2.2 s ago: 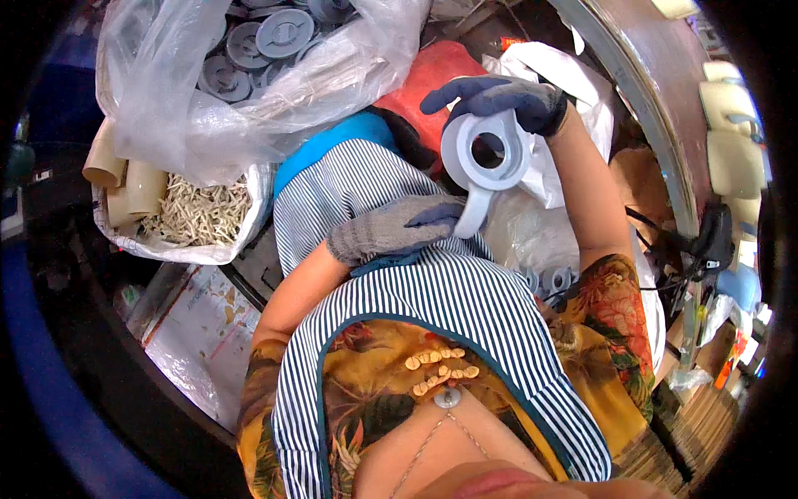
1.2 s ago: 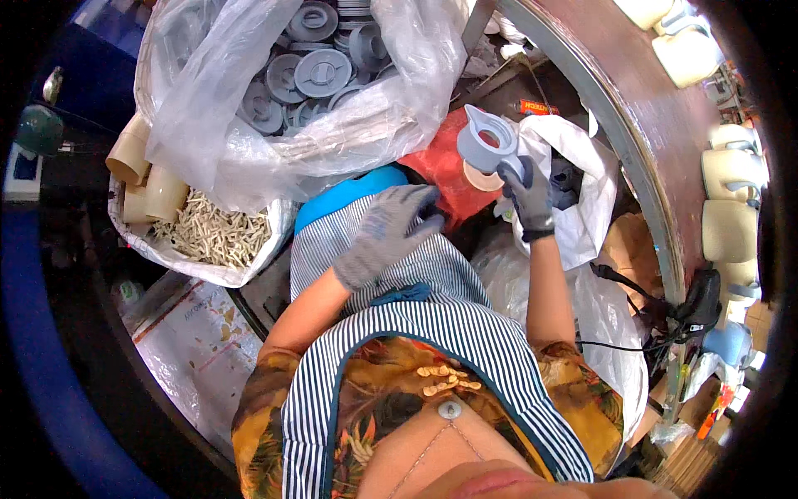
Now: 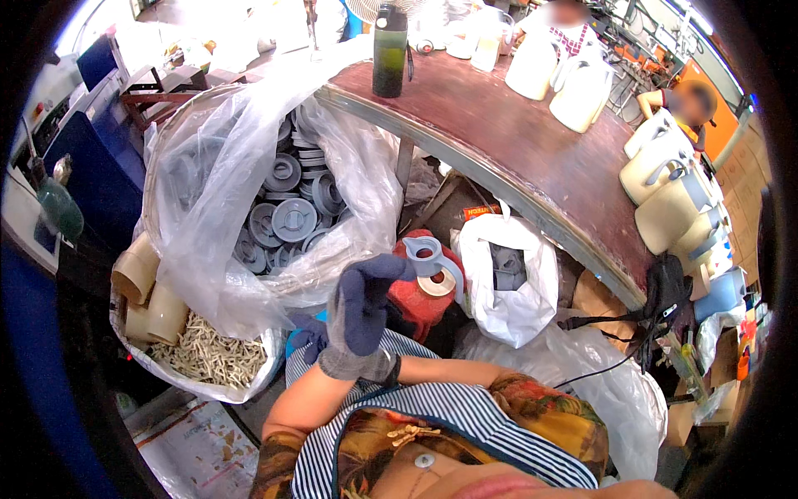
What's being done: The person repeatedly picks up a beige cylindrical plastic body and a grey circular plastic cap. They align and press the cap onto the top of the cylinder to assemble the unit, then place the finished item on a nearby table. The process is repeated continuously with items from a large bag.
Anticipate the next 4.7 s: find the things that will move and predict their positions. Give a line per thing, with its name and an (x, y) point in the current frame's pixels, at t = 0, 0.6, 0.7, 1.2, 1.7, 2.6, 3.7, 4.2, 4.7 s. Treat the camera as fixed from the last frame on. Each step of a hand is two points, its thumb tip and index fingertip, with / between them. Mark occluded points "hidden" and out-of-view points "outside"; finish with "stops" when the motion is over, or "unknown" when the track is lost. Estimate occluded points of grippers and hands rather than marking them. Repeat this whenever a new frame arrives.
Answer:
grey jug top with spout and handle: (425, 254) (425, 254) (425, 254) (425, 254) (425, 254) (425, 254) (425, 254) (430, 252) (312, 306)
beige plastic jug body: hidden hidden (139, 474) (203, 436) (205, 416) (265, 385) (264, 376) (326, 378) (330, 374)
left hand: (350, 280)/(390, 271) (365, 304)/(404, 271) (343, 310)/(368, 268) (196, 443)/(205, 465) (202, 429)/(202, 435) (287, 400)/(259, 371) (256, 354)/(247, 336) (323, 346)/(319, 321) (299, 328)/(307, 316)
right hand: (304, 362)/(286, 330) (339, 310)/(328, 284) (325, 321)/(313, 299) (322, 315)/(320, 297) (319, 342)/(315, 332) (317, 388)/(298, 312) (327, 389)/(311, 340) (446, 257)/(453, 244) (334, 282)/(338, 292)

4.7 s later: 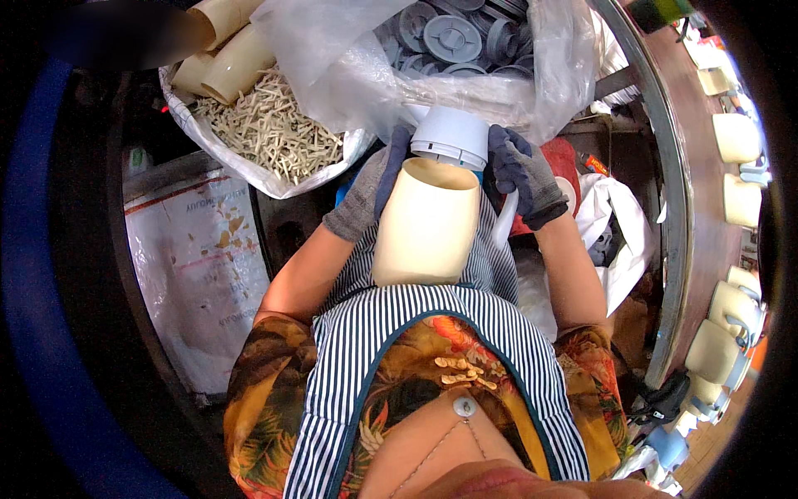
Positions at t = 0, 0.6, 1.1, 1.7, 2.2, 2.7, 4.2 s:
grey jug top with spout and handle: (451, 137) (452, 146) (446, 158) (487, 90) (596, 168) (601, 179) (271, 203)
beige plastic jug body: (425, 225) (424, 223) (426, 228) (492, 196) (560, 197) (557, 193) (352, 164)
beige tape roll: (564, 196) (564, 196) (564, 196) (562, 195) hidden (642, 233) (559, 196)
left hand: (412, 149)/(424, 140) (408, 133)/(432, 138) (439, 187)/(450, 142) (476, 123)/(457, 75) (578, 206)/(586, 136) (639, 171)/(630, 122) (269, 182)/(269, 160)
right hand: (496, 132)/(486, 142) (495, 148)/(486, 140) (482, 161)/(482, 149) (556, 199)/(572, 189) (734, 287)/(743, 284) (645, 236)/(654, 226) (467, 215)/(478, 174)

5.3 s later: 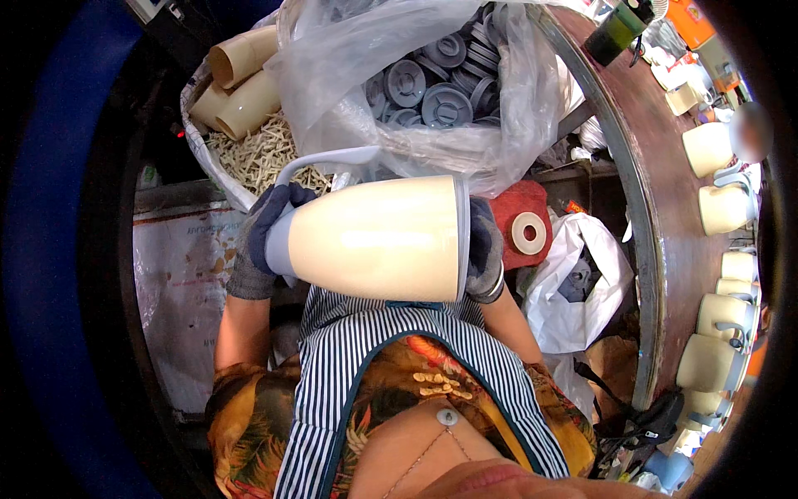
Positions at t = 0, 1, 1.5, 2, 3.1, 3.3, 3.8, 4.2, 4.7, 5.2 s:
grey jug top with spout and handle: (282, 242) (292, 238) (634, 219) hidden hidden hidden hidden hidden hidden hidden
beige plastic jug body: (374, 240) (384, 249) (546, 260) hidden hidden (697, 139) stops
grey round base cap: (461, 238) (466, 256) hidden hidden hidden hidden hidden hidden hidden hidden
grey jug top with spout and handle: hidden hidden hidden hidden (537, 219) (520, 207) stops
left hand: (279, 188)/(300, 193) (302, 182)/(323, 188) (536, 196)/(589, 118) (447, 236)/(455, 218) (402, 253)/(412, 234) (353, 242)/(360, 230) (387, 223)/(395, 212) (359, 211)/(348, 181) (428, 232)/(420, 195) (401, 232)/(408, 220)
right hand: (442, 256)/(444, 212) (467, 290)/(474, 194) (594, 259)/(629, 240) unknown

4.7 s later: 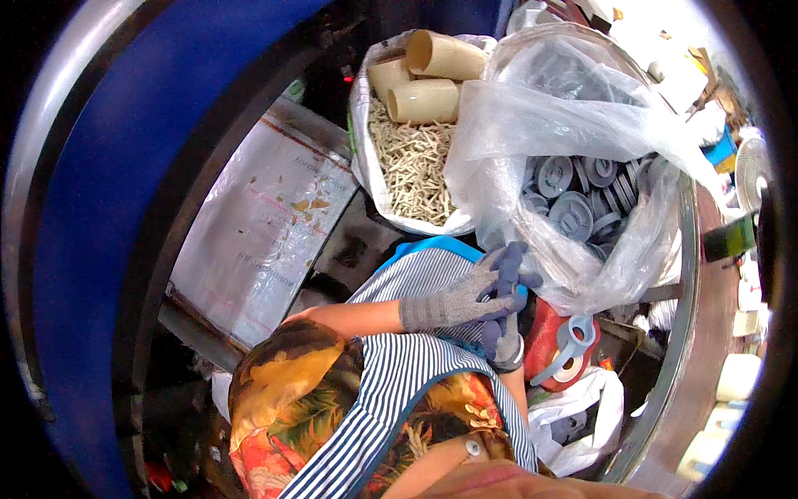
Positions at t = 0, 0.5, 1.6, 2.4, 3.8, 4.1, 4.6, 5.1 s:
beige plastic jug body: hidden hidden (302, 194) (326, 174) (483, 274) (478, 271) (476, 264) (485, 321)
left hand: (513, 310)/(523, 277) (491, 295)/(498, 289) (441, 305)/(468, 281) (323, 194)/(315, 162) (441, 304)/(466, 295) (439, 298)/(457, 286) (446, 191)/(461, 163) (481, 272)/(502, 263)
right hand: (471, 322)/(489, 285) (461, 316)/(463, 288) (435, 303)/(434, 259) (480, 284)/(473, 270) (457, 325)/(499, 259) (456, 321)/(498, 255) (460, 318)/(509, 251) (519, 333)/(544, 309)

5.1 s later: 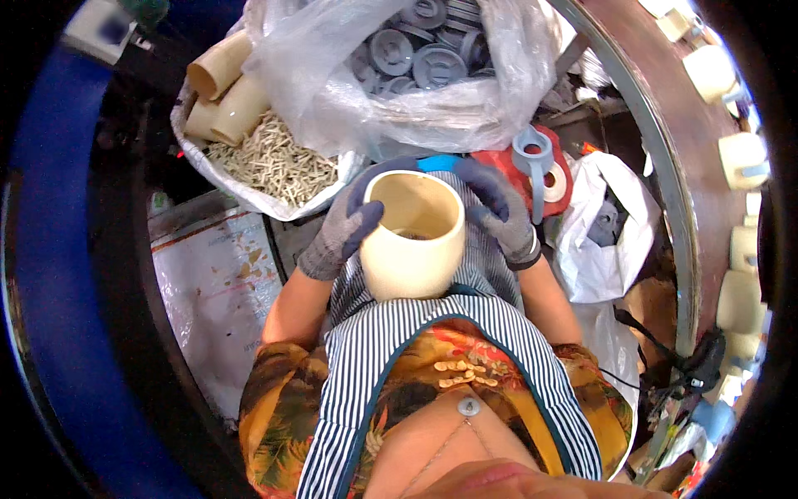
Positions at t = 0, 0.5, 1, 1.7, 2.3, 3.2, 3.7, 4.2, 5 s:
beige tape roll: (551, 181) (551, 181) (551, 181) (551, 181) (551, 181) (556, 171) (693, 177) (619, 89) (551, 167)
grey jug top with spout and handle: (532, 151) (552, 124) (423, 146) (418, 154) (421, 167) (433, 94) (556, 138) (559, 142) (450, 184)
beige plastic jug body: (411, 235) (397, 236) (400, 229) (385, 224) (403, 237) (487, 171) (539, 175) (534, 177) (463, 128)
left hand: (372, 197)/(395, 165) (384, 222)/(390, 175) (389, 164)/(409, 152) (386, 158)/(411, 144) (404, 183)/(415, 158) (431, 130)/(412, 90) (551, 178)/(551, 111) (553, 178)/(551, 112) (440, 199)/(444, 161)
right hand: (471, 204)/(475, 164) (567, 152)/(580, 132) (468, 137)/(456, 130) (462, 139)/(451, 134) (459, 160)/(449, 138) (557, 182)/(564, 165) (696, 173)/(718, 161) (613, 93)/(619, 81) (537, 175)/(546, 153)

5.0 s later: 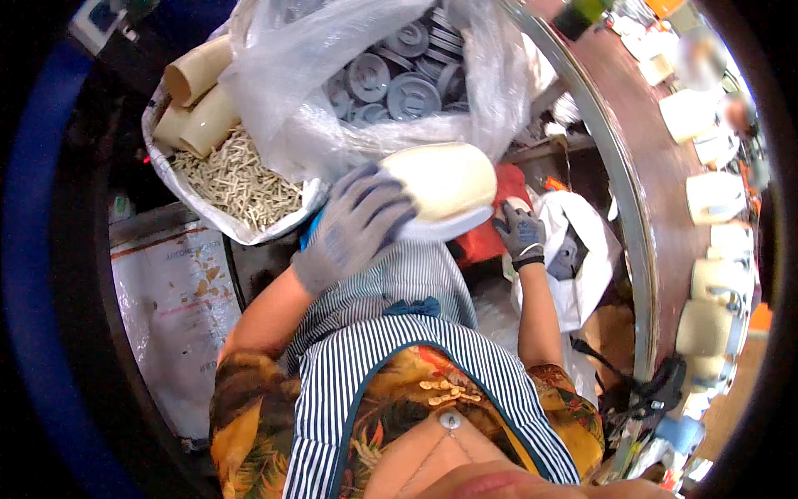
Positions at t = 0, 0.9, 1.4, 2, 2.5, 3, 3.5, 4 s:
grey jug top with spout and handle: (418, 228) (225, 246) (241, 272) (264, 256) (267, 250) (281, 257) (489, 246) hidden
beige plastic jug body: (439, 181) (302, 167) (308, 226) (360, 230) (365, 239) (378, 265) (439, 270) hidden
grey round base cap: hidden (415, 231) (412, 244) (468, 217) (461, 237) (468, 270) hidden hidden
left hand: (406, 242)/(414, 206) (252, 226)/(245, 205) (232, 226)/(241, 209) (245, 225)/(260, 210) (257, 195)/(274, 186) (289, 215)/(292, 194) (460, 283)/(492, 197) (432, 258)/(453, 211)
right hand: (500, 214)/(512, 193) (442, 216)/(454, 192) (411, 257)/(408, 224) (464, 225)/(466, 190) (455, 250)/(460, 202) (453, 268)/(462, 233) (488, 265)/(519, 219) (711, 239)/(725, 235)

